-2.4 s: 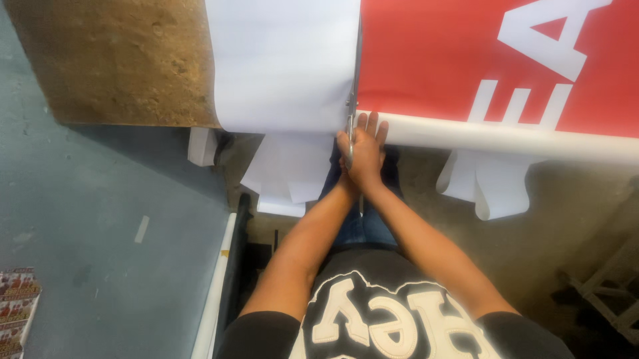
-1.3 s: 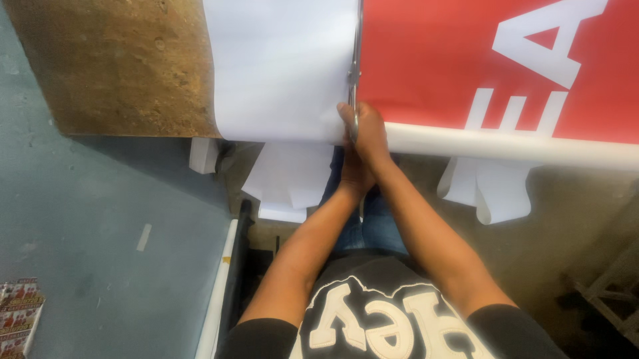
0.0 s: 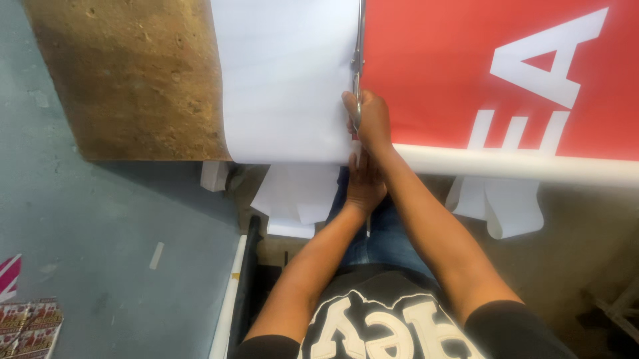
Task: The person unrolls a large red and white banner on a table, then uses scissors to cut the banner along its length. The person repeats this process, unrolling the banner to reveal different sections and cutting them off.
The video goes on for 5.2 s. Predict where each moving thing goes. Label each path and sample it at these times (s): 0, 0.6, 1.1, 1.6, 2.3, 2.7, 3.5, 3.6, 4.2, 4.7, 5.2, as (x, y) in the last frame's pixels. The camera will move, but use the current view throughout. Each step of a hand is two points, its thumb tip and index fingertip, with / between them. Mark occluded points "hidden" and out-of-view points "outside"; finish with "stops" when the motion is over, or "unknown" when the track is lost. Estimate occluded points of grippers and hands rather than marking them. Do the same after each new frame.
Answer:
large metal scissors: (356, 68) (358, 39) (360, 6) outside outside outside outside outside outside outside outside
red and white banner: (489, 90) (491, 85) (494, 78) (498, 76) (504, 66) (508, 57) (529, 20) (535, 16) (538, 11) (535, 13) (542, 1)
right hand: (346, 94)/(348, 109) (347, 66)/(352, 82) (341, 23)/(360, 51) outside/(359, 28) outside outside outside outside outside outside outside

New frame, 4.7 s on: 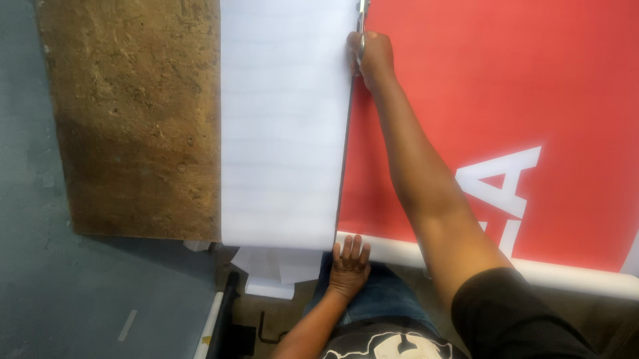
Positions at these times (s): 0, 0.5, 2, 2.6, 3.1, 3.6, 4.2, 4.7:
large metal scissors: (361, 20) (364, 2) (489, 272) (608, 262) outside outside outside outside
red and white banner: (487, 142) (492, 135) (496, 163) (505, 153) (513, 145) (493, 141) (522, 150) (518, 117)
left hand: (366, 261)/(368, 243) (364, 261)/(367, 243) (370, 241)/(370, 220) (401, 215)/(405, 196) (483, 221)/(473, 192) (445, 214)/(467, 185) (502, 217)/(496, 193) (499, 168)/(479, 151)
right hand: (353, 46)/(362, 53) (354, 27)/(361, 35) (472, 299)/(478, 304) (585, 289)/(583, 297) (628, 262)/(626, 267) outside outside outside

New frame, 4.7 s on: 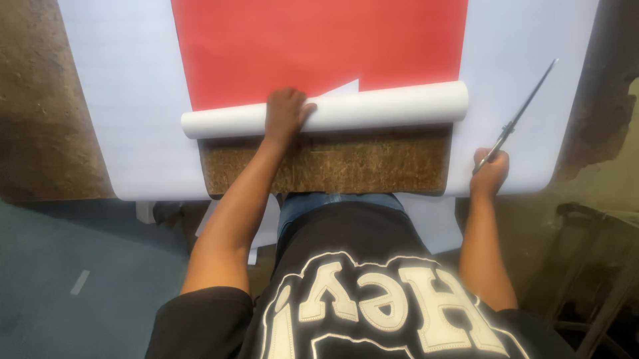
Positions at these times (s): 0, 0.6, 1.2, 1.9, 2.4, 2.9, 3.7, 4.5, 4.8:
large metal scissors: (509, 127) (514, 86) (521, 101) (517, 93) (496, 87) (516, 101) (524, 104) stops
red and white banner: (323, 62) (321, 62) (318, 39) (320, 45) (318, 45) (316, 35) (317, 41) (317, 60) (316, 61)
left hand: (318, 109)/(304, 97) (322, 160)/(314, 128) (283, 77)/(265, 58) (211, 108)/(184, 112) (259, 118)/(232, 98) (298, 124)/(297, 86) (211, 104)/(175, 94) (196, 128)/(189, 133) (195, 136)/(186, 139)
right hand: (478, 153)/(484, 155) (491, 113)/(502, 115) (487, 118)/(488, 124) (474, 100)/(474, 110) (464, 103)/(468, 112) (485, 123)/(496, 131) (461, 97)/(457, 111) (459, 125)/(451, 143) (452, 123)/(450, 144)

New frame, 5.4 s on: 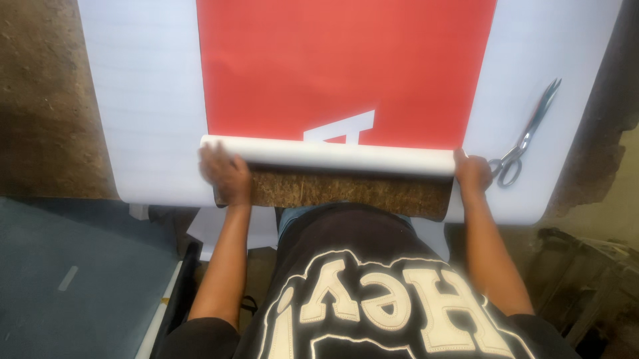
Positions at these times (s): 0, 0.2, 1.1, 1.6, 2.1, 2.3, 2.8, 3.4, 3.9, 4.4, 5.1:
large metal scissors: (523, 142) (523, 142) (523, 142) (523, 142) (523, 142) (523, 142) (524, 145) (499, 159) (443, 201) (409, 205) (407, 201)
red and white banner: (339, 82) (339, 79) outside outside outside outside outside (342, 63) (335, 135) (328, 150) (332, 107)
left hand: (237, 156)/(219, 142) (292, 158)/(278, 136) (313, 22)/(306, 3) outside outside outside outside (310, 121)/(308, 98) (311, 188)/(303, 176) (321, 155)/(311, 148) (337, 77)/(331, 64)
right hand: (457, 148)/(461, 165) (457, 141)/(467, 154) (413, 29)/(429, 9) outside outside (537, 5)/outside (525, 123)/(536, 122) (498, 143)/(500, 140) (440, 194)/(448, 183) (394, 210)/(403, 187) (392, 208)/(403, 192)

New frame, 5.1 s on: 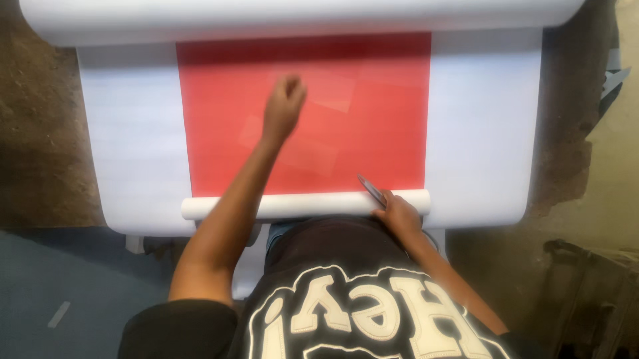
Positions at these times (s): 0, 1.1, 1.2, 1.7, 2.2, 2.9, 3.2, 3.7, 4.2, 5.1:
large metal scissors: (392, 210) (472, 207) (480, 193) (501, 161) (494, 174) (470, 226) (455, 250) (440, 224) (441, 217) (434, 214)
red and white banner: (307, 122) (304, 121) (309, 126) (313, 139) (313, 144) (317, 146) (314, 146) (319, 148) stops
left hand: (303, 91)/(298, 81) (325, 208)/(328, 194) (343, 206)/(346, 193) (393, 204)/(397, 195) (396, 208)/(393, 200) (389, 209)/(392, 196) (377, 195)/(381, 188) (377, 204)/(382, 199) (376, 202)/(382, 198) (373, 207)/(382, 197)
right hand: (372, 213)/(381, 197) (467, 188)/(475, 186) (475, 174)/(482, 173) (467, 182)/(478, 172) (464, 203)/(473, 198) (448, 248)/(452, 252) (443, 275)/(446, 282) (420, 246)/(422, 251) (416, 230)/(420, 239) (416, 233)/(420, 243)

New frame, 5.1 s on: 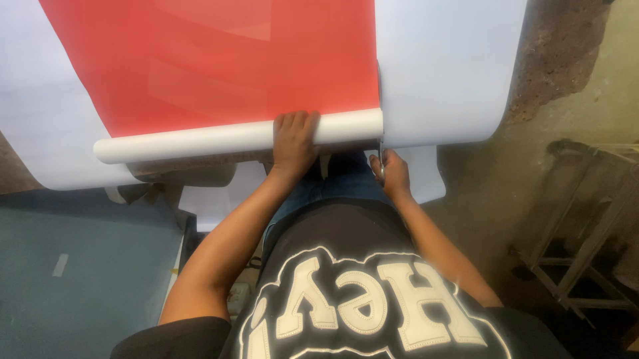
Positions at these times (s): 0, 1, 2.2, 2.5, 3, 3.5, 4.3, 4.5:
large metal scissors: (381, 134) (382, 98) (380, 39) (381, 35) (379, 6) outside outside outside
red and white banner: (226, 72) (225, 66) (220, 54) (219, 51) (217, 44) (215, 41) (210, 37) (207, 33)
left hand: (311, 133)/(316, 120) (309, 138)/(314, 121) (309, 138)/(309, 123) (307, 136)/(308, 124) (305, 140)/(306, 125) (305, 141)/(306, 126) (297, 148)/(301, 126) (293, 148)/(299, 125)
right hand: (370, 156)/(377, 167) (378, 135)/(377, 133) (376, 83)/(372, 86) (377, 79)/(376, 88) (371, 51)/(373, 61) (372, 36)/(370, 40) outside/(380, 4) outside

